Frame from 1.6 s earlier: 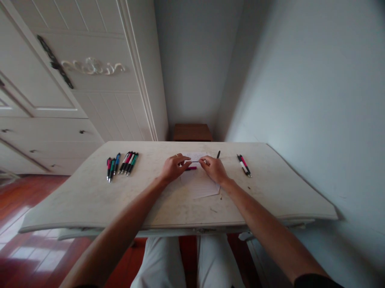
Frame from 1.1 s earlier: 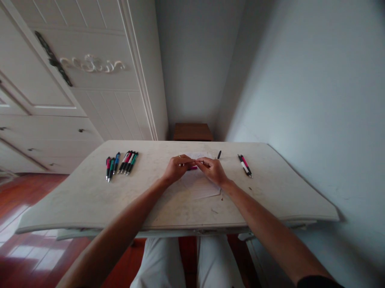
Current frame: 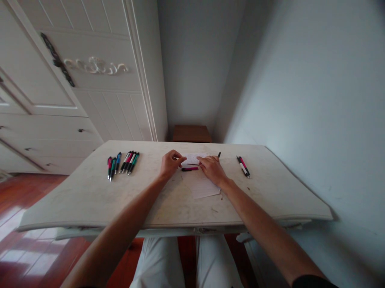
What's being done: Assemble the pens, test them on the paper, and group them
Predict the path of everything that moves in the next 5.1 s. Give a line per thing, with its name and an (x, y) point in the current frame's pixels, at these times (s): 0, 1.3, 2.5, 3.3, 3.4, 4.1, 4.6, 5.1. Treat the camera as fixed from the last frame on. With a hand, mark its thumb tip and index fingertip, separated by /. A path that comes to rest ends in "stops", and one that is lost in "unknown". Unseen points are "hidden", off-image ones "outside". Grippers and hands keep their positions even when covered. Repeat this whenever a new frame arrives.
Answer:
thin ink refill: (194, 165) (198, 162) (198, 162) (199, 159) (199, 158) (198, 159) (198, 159) (205, 152)
left hand: (187, 158)/(181, 159) (185, 156)/(186, 157) (191, 160)/(189, 160) (188, 161)/(188, 161) (188, 160)/(188, 160) (190, 160)/(189, 159) (190, 163)/(188, 154) (186, 165)/(189, 158)
right hand: (201, 165)/(196, 159) (205, 162)/(197, 159) (206, 162)/(198, 158) (208, 155)/(204, 152) (211, 152)/(208, 150) (205, 159)/(205, 157) (205, 158)/(205, 156) (211, 153)/(212, 150)

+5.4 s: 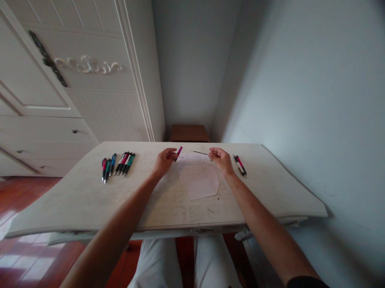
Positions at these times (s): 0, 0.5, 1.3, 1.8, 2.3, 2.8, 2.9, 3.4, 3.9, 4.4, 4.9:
pink pen barrel: (178, 154) (180, 158) (180, 159) (185, 162) (186, 163) (187, 164) (187, 164) (185, 162) stops
thin ink refill: (202, 153) (200, 155) (199, 158) (197, 161) (198, 161) (199, 162) (198, 162) (196, 161) stops
left hand: (177, 155)/(177, 151) (179, 159)/(181, 158) (179, 159)/(182, 159) (185, 163)/(187, 163) (185, 165)/(187, 164) (187, 165)/(189, 165) (187, 166)/(189, 165) (185, 163)/(187, 160) (182, 160)/(185, 159) stops
right hand: (208, 154)/(209, 150) (206, 155)/(207, 152) (206, 158)/(205, 154) (202, 160)/(202, 156) (203, 158)/(202, 154) (202, 159)/(201, 156) (201, 160)/(200, 156) (199, 160)/(199, 156) (214, 153)/(213, 153) (210, 164)/(209, 165) (204, 161)/(204, 161)

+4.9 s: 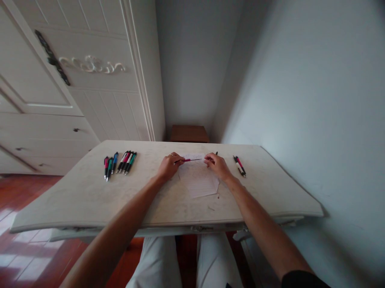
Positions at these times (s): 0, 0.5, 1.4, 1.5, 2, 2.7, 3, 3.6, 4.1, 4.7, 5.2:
black pen grip section: (217, 154) (217, 154) (217, 154) (217, 154) (217, 154) (217, 154) (217, 155) (217, 156) (205, 155) (205, 157) (198, 161)
right hand: (205, 161)/(205, 161) (205, 163)/(203, 159) (203, 164)/(201, 161) (203, 164)/(200, 161) (201, 166)/(198, 163) (200, 166)/(198, 163) (202, 161)/(203, 155) (219, 156)/(215, 152) (209, 156)/(209, 154) (208, 158)/(207, 156) (201, 162)/(200, 160)

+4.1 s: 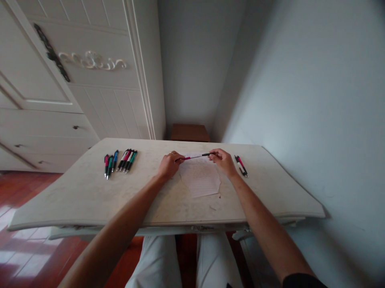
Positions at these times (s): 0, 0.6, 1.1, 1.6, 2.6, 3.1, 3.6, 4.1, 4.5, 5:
pink pen barrel: (183, 158) (185, 159) (188, 160) (189, 161) (188, 156) (190, 157) stops
black pen grip section: (207, 154) (206, 156) (200, 160) (199, 161) (201, 157) stops
left hand: (183, 159)/(186, 159) (184, 160)/(187, 160) (187, 162)/(190, 161) (187, 162)/(190, 162) (187, 158)/(186, 155) (188, 157)/(187, 158) (186, 156)/(187, 159) (185, 154)/(185, 162) (188, 159)/(185, 150) (187, 159)/(187, 153)
right hand: (211, 155)/(211, 153) (210, 157)/(209, 155) (203, 161)/(202, 159) (201, 160)/(202, 164) (205, 156)/(204, 159) stops

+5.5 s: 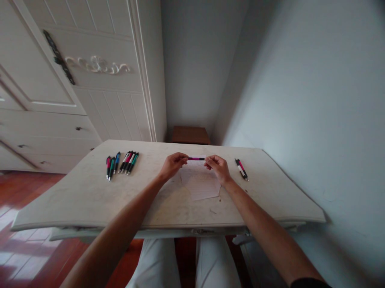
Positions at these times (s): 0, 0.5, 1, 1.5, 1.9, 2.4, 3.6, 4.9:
left hand: (188, 159)/(188, 159) (185, 154)/(186, 159) (187, 158)/(185, 158) (186, 160)/(184, 159) stops
right hand: (206, 159)/(206, 162) (206, 158)/(206, 161) (206, 159)/(207, 164) (203, 161)/(205, 167) (204, 161)/(206, 155) (215, 164)/(209, 162) (207, 162)/(205, 160) (206, 162)/(205, 160)

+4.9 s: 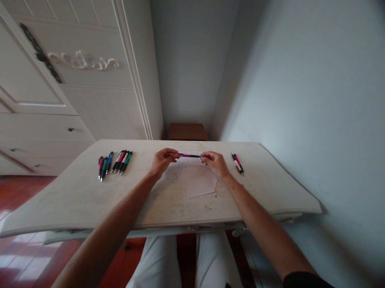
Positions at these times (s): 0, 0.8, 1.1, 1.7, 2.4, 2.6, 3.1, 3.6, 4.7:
left hand: (180, 155)/(177, 153) (178, 151)/(178, 157) (180, 155)/(179, 153) (179, 155)/(178, 154) (179, 155)/(179, 156) (180, 156)/(178, 150) (179, 155)/(179, 156) (180, 156)/(180, 155) (174, 148)/(177, 152)
right hand: (202, 158)/(200, 157) (203, 157)/(202, 158) (203, 157)/(202, 158) (203, 156)/(202, 158) (203, 156)/(203, 157) (203, 156)/(202, 158) (203, 157)/(202, 157) (203, 158)/(202, 162) (200, 156)/(201, 166)

